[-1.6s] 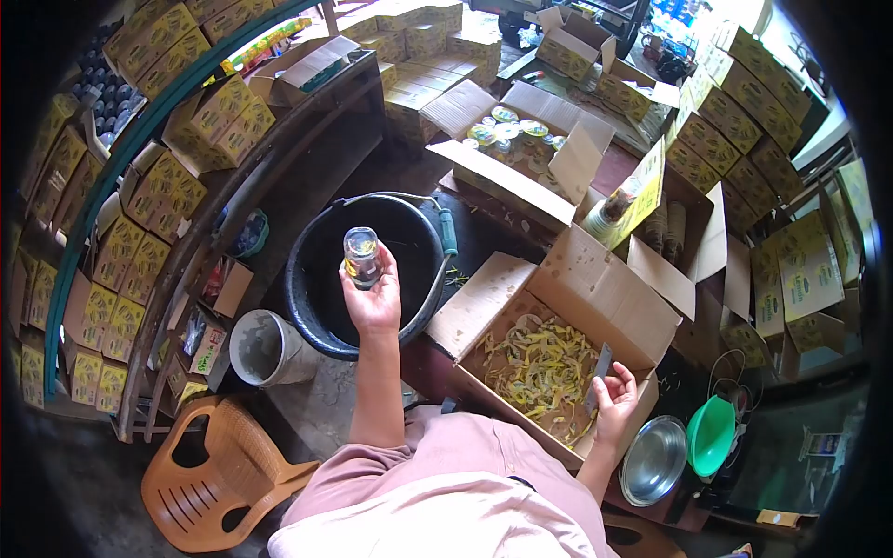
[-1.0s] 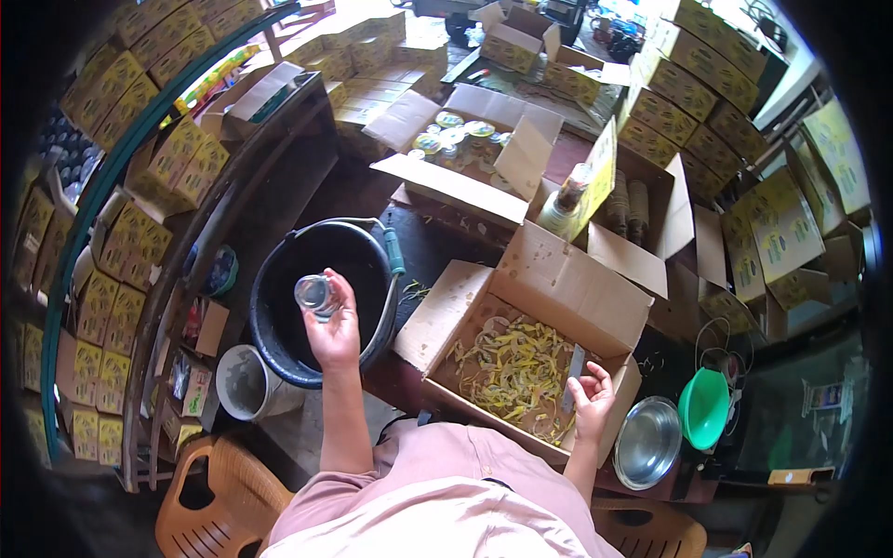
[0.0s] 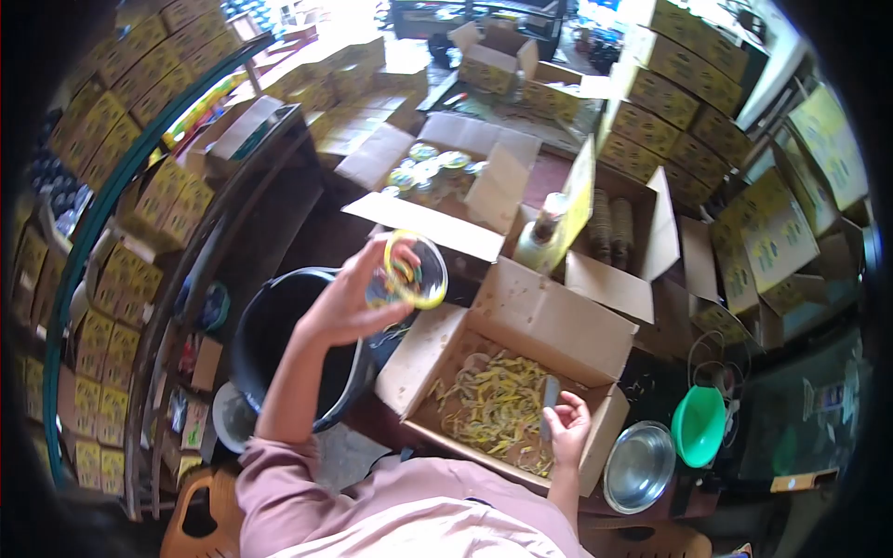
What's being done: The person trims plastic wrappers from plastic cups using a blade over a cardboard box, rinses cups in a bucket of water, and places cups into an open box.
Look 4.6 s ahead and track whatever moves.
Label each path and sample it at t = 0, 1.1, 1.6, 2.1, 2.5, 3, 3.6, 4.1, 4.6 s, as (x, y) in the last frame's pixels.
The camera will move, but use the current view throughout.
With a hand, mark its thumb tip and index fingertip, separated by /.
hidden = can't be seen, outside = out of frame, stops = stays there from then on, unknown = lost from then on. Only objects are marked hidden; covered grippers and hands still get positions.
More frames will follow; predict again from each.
clear plastic cup with yellow rim: (405, 273) (547, 224) (554, 221) stops
lemon drink cup with yellow rim: hidden hidden hidden (504, 187) (487, 189) (466, 192) (486, 252) (397, 398) (286, 373)
flat metal blade: (550, 405) (572, 383) (555, 379) (552, 379) (549, 377) (555, 378) (563, 403) (499, 413) (283, 385)
left hand: (412, 308)/(411, 239) (540, 222)/(549, 220) (537, 122)/(539, 107) (512, 196)/(497, 176) (512, 199)/(516, 181) (482, 197)/(475, 179) (464, 214)/(501, 204) (425, 416)/(399, 376) (313, 380)/(269, 356)
right hand: (545, 410)/(562, 395) (569, 388)/(585, 377) (551, 387)/(567, 375) (548, 387)/(566, 375) (545, 386)/(563, 376) (551, 389)/(568, 376) (556, 412)/(577, 393) (501, 431)/(511, 413) (302, 397)/(279, 385)

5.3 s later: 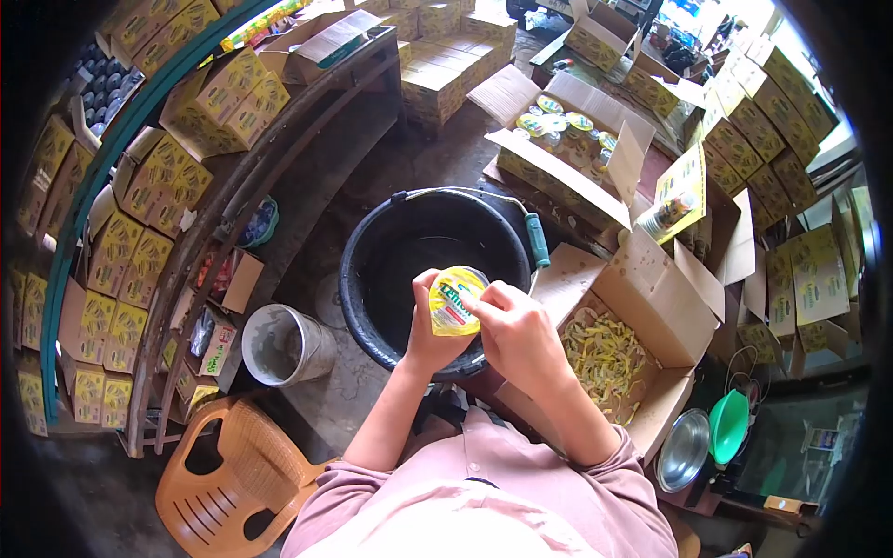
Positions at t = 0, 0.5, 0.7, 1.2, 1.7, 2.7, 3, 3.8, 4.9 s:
lemon drink cup with yellow rim: (456, 301) (422, 277) (430, 284) (437, 298) (438, 299) (446, 292) (425, 288) (408, 278) (432, 283)
flat metal blade: (467, 299) (447, 292) (467, 287) hidden hidden (608, 324) (625, 378) (631, 397) (671, 399)
left hand: (484, 316)/(444, 278) (450, 297)/(406, 254) (453, 306)/(426, 251) (454, 330)/(450, 269) (456, 335)/(450, 268) (456, 311)/(448, 272) (436, 300)/(431, 265) (421, 295)/(430, 272) (472, 296)/(421, 275)
right hand: (489, 321)/(466, 301) (494, 321)/(462, 302) (510, 311)/(480, 294) (481, 309)/(450, 297) (481, 310)/(448, 298) (614, 344)/(609, 326) (621, 383)/(629, 372) (632, 403)/(636, 392) (672, 406)/(676, 397)

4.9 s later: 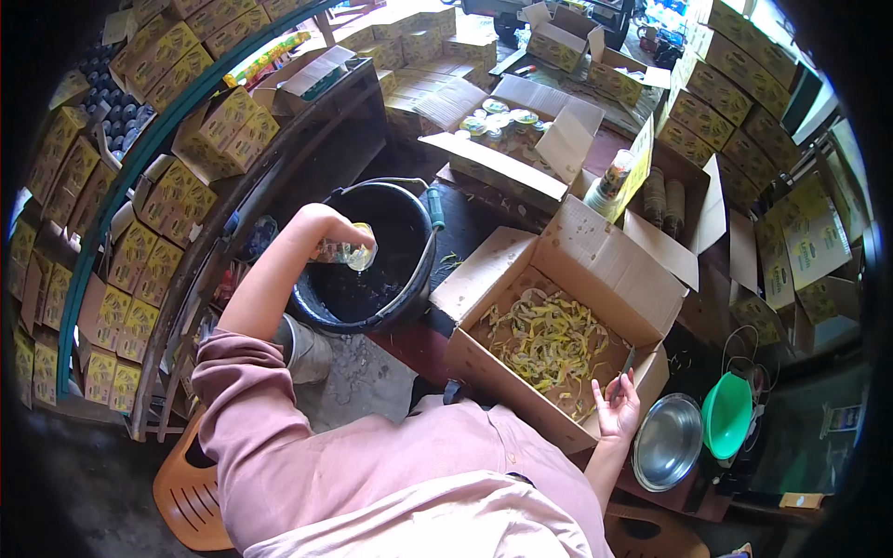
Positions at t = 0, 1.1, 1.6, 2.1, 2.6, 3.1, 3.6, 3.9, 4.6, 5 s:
lemon drink cup with yellow rim: (343, 248) (345, 274) (350, 241) (348, 271) (344, 301) (550, 273) (603, 335) (603, 334) (606, 350) (606, 356)
flat metal blade: (624, 371) (622, 372) (623, 369) (623, 378) (625, 372) (635, 362) (636, 346) (631, 340) (636, 343) (628, 345)
left hand: (370, 254)/(341, 247) (353, 294)/(337, 280) (360, 263)/(343, 249) (352, 295)/(336, 273) (336, 313)/(328, 297) (534, 307)/(549, 258) (599, 352)/(609, 298) (597, 352)/(607, 297) (601, 380)/(611, 317) (588, 389)/(623, 337)
right hand: (625, 379)/(631, 369) (623, 382)/(631, 370) (624, 377)/(632, 364) (627, 381)/(636, 369) (627, 379)/(636, 367) (629, 368)/(648, 353) (651, 370)/(654, 353) (647, 364)/(649, 348) (637, 361)/(660, 334) (636, 361)/(659, 335)

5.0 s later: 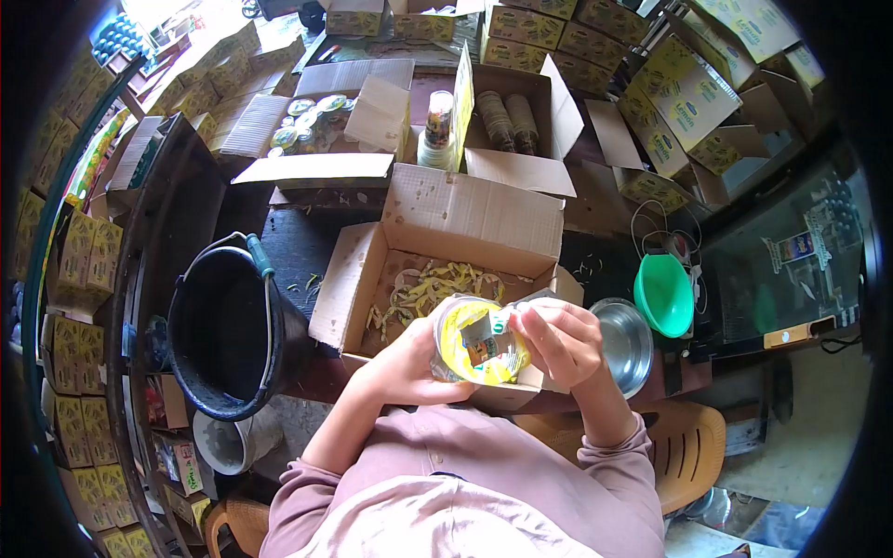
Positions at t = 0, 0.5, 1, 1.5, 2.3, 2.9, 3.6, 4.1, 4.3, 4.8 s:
lemon drink cup with yellow rim: (476, 343) (456, 357) (474, 315) (462, 324) (459, 345) (456, 329) (455, 329) (462, 335) (462, 335) (463, 349)
flat metal blade: (491, 326) (509, 303) (526, 287) (497, 311) (478, 312) (490, 315) (490, 314) (489, 315) (488, 320) (487, 324)
left hand: (473, 385)/(487, 314) (444, 398)/(487, 369) (478, 365)/(466, 290) (465, 361)/(445, 296) (458, 393)/(479, 334) (459, 368)/(444, 293) (447, 358)/(432, 291) (454, 371)/(441, 299) (456, 375)/(444, 303) (463, 398)/(469, 315)
right hand: (514, 333)/(520, 306) (495, 338)/(488, 324) (517, 315)/(514, 298) (500, 321)/(504, 295) (497, 318)/(492, 301) (516, 326)/(513, 317) (523, 327)/(518, 317) (515, 322)/(512, 317) (510, 323)/(509, 317) (502, 329)/(496, 321)

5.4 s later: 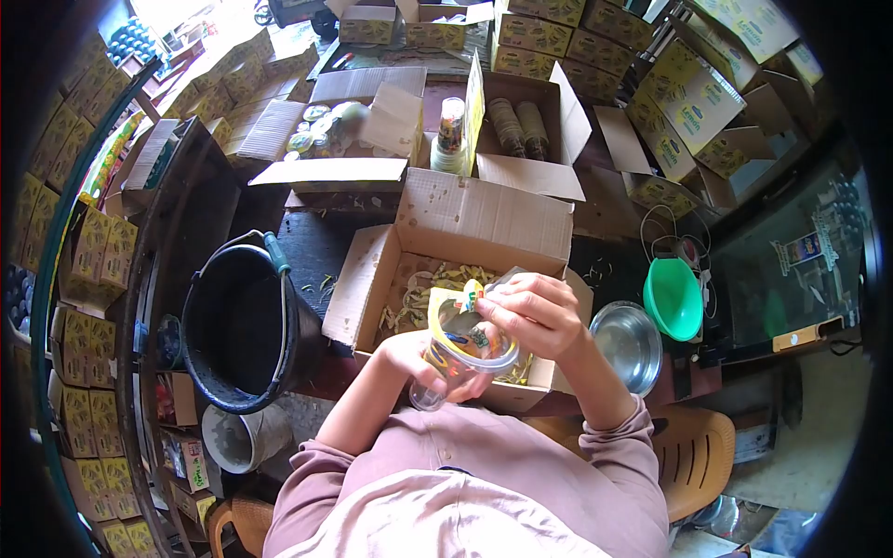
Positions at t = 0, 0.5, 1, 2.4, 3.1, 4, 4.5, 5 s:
lemon drink cup with yellow rim: (460, 349) (468, 312) (470, 325) (431, 286) (426, 295) (449, 313) (450, 315) (459, 329)
flat metal blade: (491, 293) (482, 292) (478, 305) (534, 279) (498, 315) (502, 294) stops
left hand: (438, 390)/(492, 367) (454, 352)/(467, 284) (479, 375)/(487, 320) (435, 331)/(417, 258) (457, 329)/(407, 264) (480, 332)/(426, 291) (475, 337)/(429, 292) (479, 360)/(450, 298)
right hand: (488, 324)/(484, 305) (506, 305)/(498, 288) (496, 313)/(493, 303) (528, 296)/(532, 282) (486, 324)/(501, 322) (495, 309)/(502, 302) (497, 309)/(504, 301) (501, 312)/(509, 301)

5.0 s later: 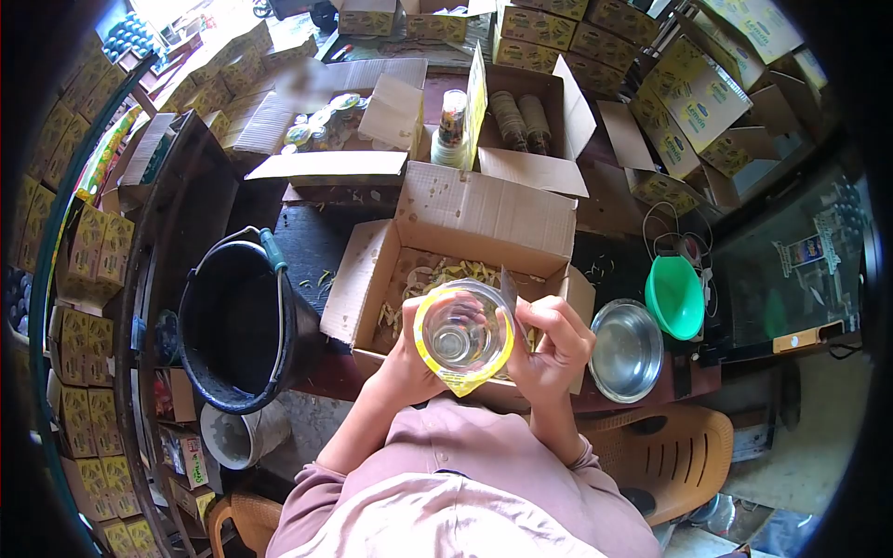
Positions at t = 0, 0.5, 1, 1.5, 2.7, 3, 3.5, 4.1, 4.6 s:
lemon drink cup with yellow rim: (462, 332) (448, 319) (443, 318) (457, 328) (461, 329) (461, 332) (465, 331) (458, 309) (461, 315)
flat metal blade: (509, 294) (513, 313) (504, 323) (515, 315) (510, 309) (515, 302) (523, 303) (520, 317) (517, 303)
left hand: (481, 364)/(452, 301) (476, 354)/(433, 289) (476, 347)/(417, 288) (482, 354)/(443, 303) (483, 363)/(439, 299) (486, 367)/(446, 299) (478, 371)/(464, 290) (484, 353)/(451, 276) (485, 354)/(451, 286)
right hand: (505, 315)/(514, 305) (508, 330)/(534, 311) (498, 342)/(512, 335) (504, 335)/(521, 325) (511, 328)/(521, 320) (512, 325)/(523, 315) (518, 327)/(531, 312) (509, 339)/(529, 324) (510, 327)/(522, 315)

